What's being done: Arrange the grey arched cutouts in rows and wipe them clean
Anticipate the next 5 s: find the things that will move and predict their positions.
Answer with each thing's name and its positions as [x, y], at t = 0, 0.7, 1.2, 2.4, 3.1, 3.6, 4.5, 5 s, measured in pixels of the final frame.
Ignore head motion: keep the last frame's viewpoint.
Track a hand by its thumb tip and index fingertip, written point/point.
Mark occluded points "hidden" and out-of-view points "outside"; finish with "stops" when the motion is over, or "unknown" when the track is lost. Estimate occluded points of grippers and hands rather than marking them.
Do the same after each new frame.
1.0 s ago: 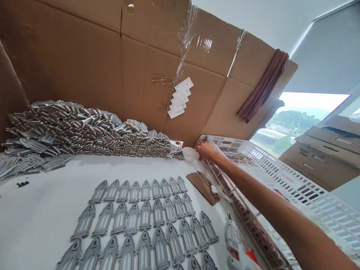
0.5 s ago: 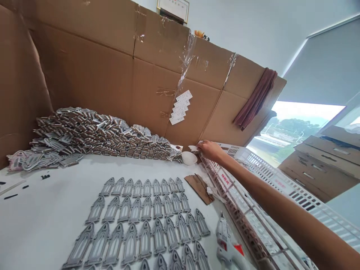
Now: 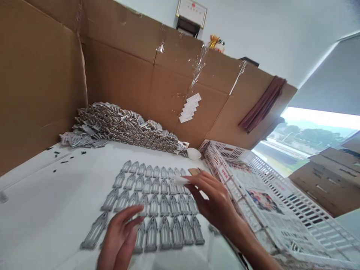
stack of white translucent arched pieces: [180, 181] [142, 224] [146, 223] [145, 230] [148, 228] [151, 231] [147, 230] [145, 230]
left hand: [131, 222]/[130, 209] [118, 214]/[133, 208] [134, 212]/[145, 209] [137, 214]/[140, 219] [140, 213]/[145, 221] [153, 214]/[148, 216] [140, 217]/[144, 221] [142, 214]/[143, 223]
right hand: [188, 185]/[180, 181] [149, 236]/[144, 227] [154, 236]/[151, 223] [156, 238]/[153, 227] [154, 237]/[154, 235] [154, 234]/[153, 233] [155, 234]/[156, 234] [151, 234]/[157, 238]

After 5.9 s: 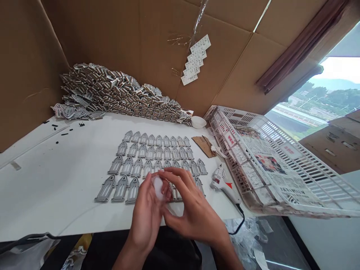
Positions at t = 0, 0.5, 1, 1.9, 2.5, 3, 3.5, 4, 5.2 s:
stack of white translucent arched pieces: [158, 187] [159, 193] [159, 195] [156, 190] [164, 193] [163, 205] [165, 207] [165, 203] [168, 211]
left hand: [152, 174]/[162, 181] [153, 175]/[160, 170] [153, 176]/[159, 170] [150, 172]/[155, 167] [159, 180]/[159, 171] [162, 198]/[169, 198] [165, 211]/[166, 206] [167, 205]/[170, 196] [168, 221]/[170, 216]
right hand: [168, 207]/[160, 174] [167, 198]/[154, 175] [166, 193]/[153, 179] [163, 190]/[150, 179] [169, 196]/[158, 179] [168, 207]/[154, 192] [165, 211]/[154, 193] [162, 219]/[158, 188] [169, 214]/[159, 200]

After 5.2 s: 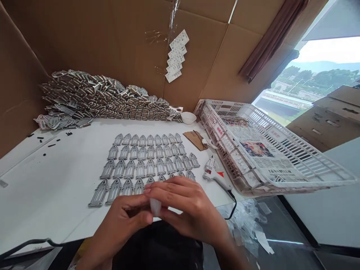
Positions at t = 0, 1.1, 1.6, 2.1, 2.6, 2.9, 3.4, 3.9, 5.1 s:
stack of white translucent arched pieces: [155, 206] [162, 208] [167, 214] [185, 209] [187, 186] [160, 201] [147, 199] [145, 201] [151, 222]
left hand: [155, 215]/[160, 211] [160, 208]/[156, 196] [164, 210]/[162, 200] [161, 198]/[159, 187] [167, 198]/[160, 188] [161, 207]/[152, 200] [151, 197]/[139, 189] [154, 197]/[142, 194] [158, 216]/[158, 208]
right hand: [156, 209]/[144, 197] [155, 224]/[150, 196] [161, 232]/[156, 208] [177, 238]/[179, 200] [202, 192]/[186, 179] [179, 204]/[166, 186] [157, 204]/[150, 186] [154, 199]/[145, 197] [162, 227]/[159, 205]

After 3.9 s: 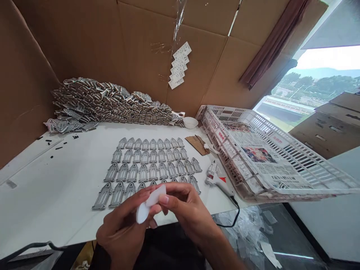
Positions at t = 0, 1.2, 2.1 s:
stack of white translucent arched pieces: [150, 203] [156, 225] [164, 208]
left hand: [158, 200]/[147, 197] [162, 219]/[162, 211] [157, 208]/[164, 198]
right hand: [159, 201]/[150, 199] [167, 230]/[163, 209] [157, 220]/[152, 194]

